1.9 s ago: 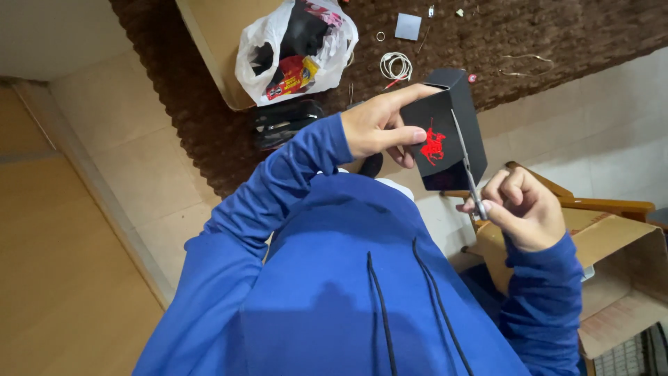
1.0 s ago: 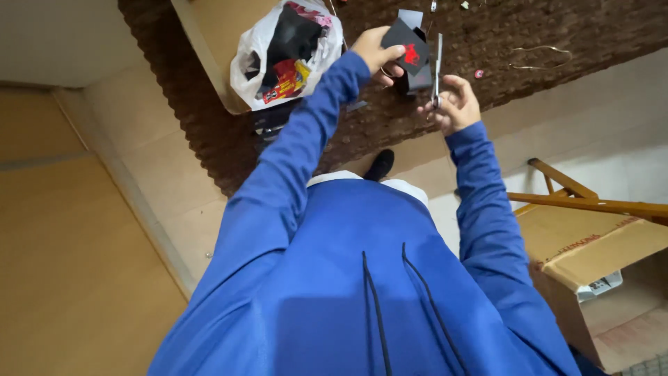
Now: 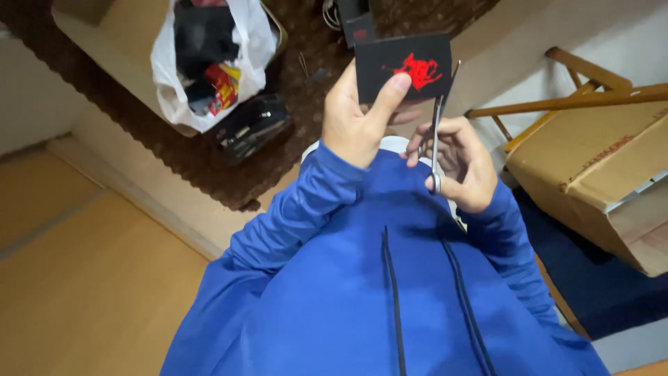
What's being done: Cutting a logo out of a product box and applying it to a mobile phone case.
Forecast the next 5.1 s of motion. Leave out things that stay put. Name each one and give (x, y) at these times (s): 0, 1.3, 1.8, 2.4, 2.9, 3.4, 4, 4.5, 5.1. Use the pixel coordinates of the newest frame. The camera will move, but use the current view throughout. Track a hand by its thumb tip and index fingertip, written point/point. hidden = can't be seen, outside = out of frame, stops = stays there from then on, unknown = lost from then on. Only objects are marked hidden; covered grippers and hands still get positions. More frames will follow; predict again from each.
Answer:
metal scissors: (437, 123) (230, 130) (232, 122) (233, 114) (230, 111) (234, 99) (262, 104) (245, 114) (231, 116)
black card with red polo logo: (405, 69) (155, 139) (150, 136) (143, 135) (154, 129) (179, 110) (160, 108) (141, 97) (129, 103)
left hand: (401, 78)/(400, 54) (161, 150)/(154, 137) (154, 148)/(149, 134) (146, 148)/(143, 132) (160, 143)/(155, 124) (181, 119)/(179, 103) (166, 117)/(114, 102) (140, 113)/(93, 92) (133, 120)/(74, 97)
right hand: (423, 184)/(425, 131) (273, 186)/(241, 140) (275, 178)/(243, 135) (271, 165)/(245, 130) (268, 159)/(241, 123) (265, 138)/(249, 109) (300, 149)/(271, 117) (289, 168)/(251, 129) (273, 173)/(238, 127)

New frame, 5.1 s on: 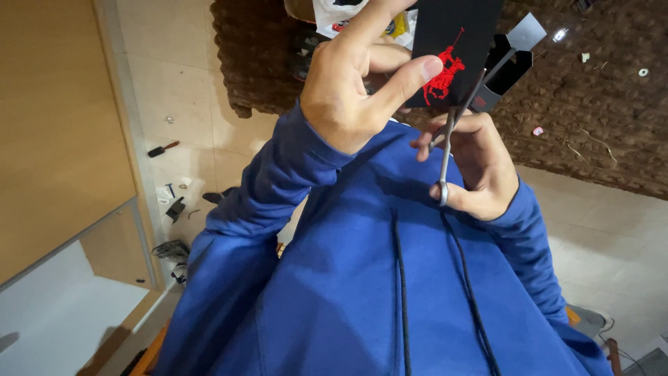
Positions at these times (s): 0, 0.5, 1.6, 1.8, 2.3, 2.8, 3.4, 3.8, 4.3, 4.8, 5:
metal scissors: (452, 123) (449, 120) (463, 114) (451, 100) (427, 78) (419, 55) (438, 95) (443, 92) (442, 93) (440, 87) (439, 86)
black card with red polo logo: (452, 54) (447, 55) (458, 65) (445, 55) (413, 48) (399, 34) (415, 32) (427, 39) (426, 41) (420, 43) (416, 45)
left hand: (430, 64)/outside (427, 68)/outside (436, 84)/outside (427, 73)/outside (400, 62)/outside (392, 39)/(385, 13) (404, 49)/(415, 7) (413, 58)/(428, 8) (411, 60)/(423, 18) (407, 58)/(419, 15) (406, 56)/(420, 10)
right hand: (431, 192)/(443, 133) (432, 179)/(441, 132) (442, 167)/(454, 121) (433, 151)/(448, 115) (420, 131)/(427, 93) (415, 99)/(416, 75) (440, 146)/(442, 107) (432, 146)/(440, 100) (432, 147)/(442, 102) (431, 141)/(441, 104) (430, 141)/(440, 105)

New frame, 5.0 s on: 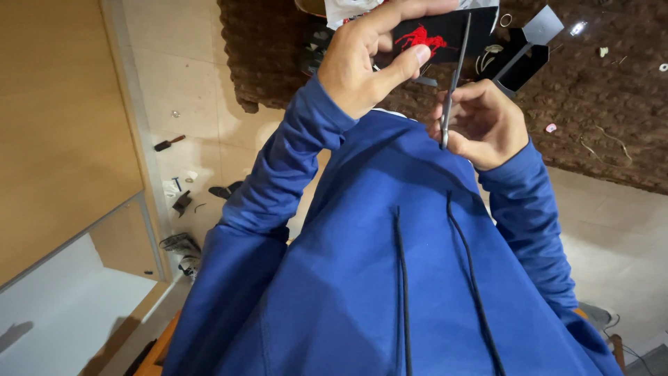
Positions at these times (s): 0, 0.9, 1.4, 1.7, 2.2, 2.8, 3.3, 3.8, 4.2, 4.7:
metal scissors: (455, 81) (451, 66) (452, 85) (456, 92) (461, 86) (458, 80) (455, 76) (436, 56) (448, 78) (546, 92)
black card with red polo logo: (434, 39) (409, 14) (425, 21) (438, 25) (453, 26) (452, 25) (447, 25) (423, 23) (410, 11) (485, 62)
left hand: (423, 51)/(440, 2) (410, 24)/(406, 2) (423, 27)/outside (426, 28)/(415, 1) (441, 33)/outside (438, 30)/outside (437, 32)/(418, 4) (417, 22)/(404, 8) (407, 15)/outside (475, 70)/(463, 59)
right hand: (445, 138)/(456, 101) (443, 119)/(443, 87) (448, 142)/(451, 102) (448, 150)/(451, 103) (443, 149)/(456, 98) (441, 139)/(454, 98) (438, 134)/(449, 99) (433, 97)/(438, 69) (440, 106)/(445, 79) (491, 107)/(504, 85)

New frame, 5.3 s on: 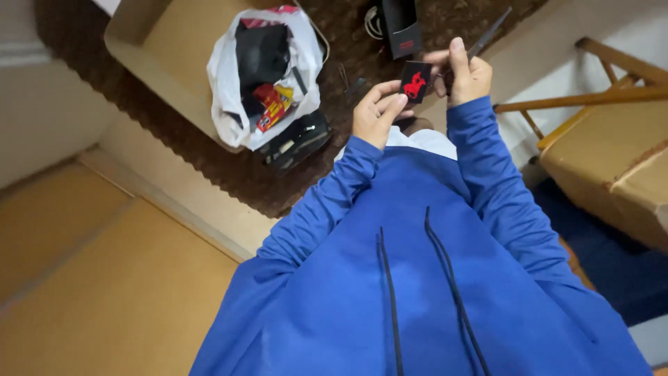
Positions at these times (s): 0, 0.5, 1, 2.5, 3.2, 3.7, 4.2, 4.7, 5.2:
metal scissors: (478, 46) (477, 87) (492, 62) (657, 150) outside outside outside outside outside
black card with red polo logo: (415, 81) (442, 73) (465, 11) (594, 122) outside outside outside outside outside
left hand: (403, 97)/(403, 83) (403, 103)/(406, 98) (373, 124)/(374, 121) (661, 146)/(653, 143) outside outside outside outside outside
right hand: (456, 43)/(433, 59) (454, 87)/(451, 89) (470, 74)/(473, 81) (630, 150)/(623, 150) outside outside outside outside outside

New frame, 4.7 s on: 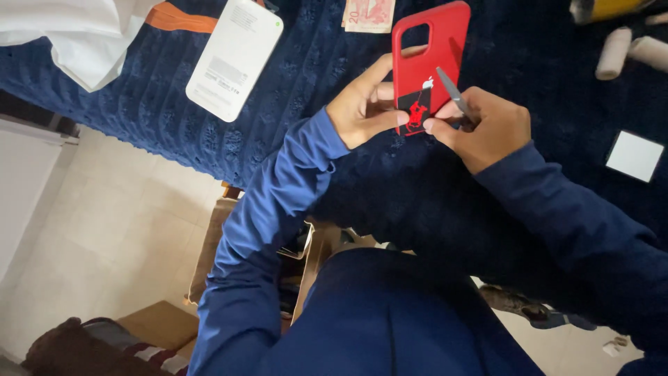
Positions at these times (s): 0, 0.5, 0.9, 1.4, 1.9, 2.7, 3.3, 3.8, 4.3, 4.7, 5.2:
metal scissors: (457, 98) (457, 94) (453, 99) (453, 102) (454, 103) (458, 103) (451, 116) (449, 119) (443, 125) (450, 117) (461, 109)
red phone case: (429, 71) (427, 75) (424, 75) (425, 77) (420, 80) (420, 81) (420, 86) (423, 88) (421, 91) (425, 94) (427, 91)
left hand: (407, 123)/(416, 54) (406, 117)/(414, 64) (401, 103)/(413, 71) (407, 118)/(412, 68) (403, 111)/(406, 74) (400, 111)/(405, 71) (407, 118)/(394, 52) (407, 118)/(392, 56) (401, 114)/(398, 59) (400, 107)/(402, 76) (402, 110)/(404, 70)
right hand: (431, 123)/(446, 120) (432, 121)/(449, 120) (430, 122)/(449, 120) (429, 119)/(450, 120) (430, 119)/(453, 120) (431, 122)/(452, 116) (431, 123)/(460, 128) (432, 123)/(448, 117) (431, 129)/(449, 121) (431, 122)/(450, 115) (437, 115)/(452, 104)

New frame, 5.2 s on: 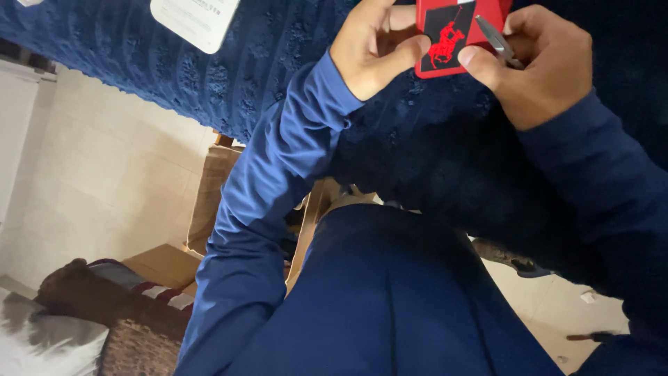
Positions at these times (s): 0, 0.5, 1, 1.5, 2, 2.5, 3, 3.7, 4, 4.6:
metal scissors: (500, 45) (541, 14) (564, 16) (558, 25) (553, 25) (545, 25) outside outside outside outside
black card with red polo logo: (446, 39) (444, 33) (446, 40) (443, 39) (441, 28) (452, 37) outside outside outside outside
red phone case: (462, 17) outside outside outside outside outside outside (425, 11) stops
left hand: (425, 44)/outside (420, 41)/outside (422, 51)/outside (423, 49)/outside (428, 30)/outside (444, 36)/outside (430, 3)/outside outside outside (432, 7)/outside
right hand: (468, 52)/(488, 38) (498, 37)/(507, 34) (498, 37)/(484, 33) (493, 44)/(478, 32) (490, 43)/(479, 33) (482, 45)/(486, 35) outside outside outside outside

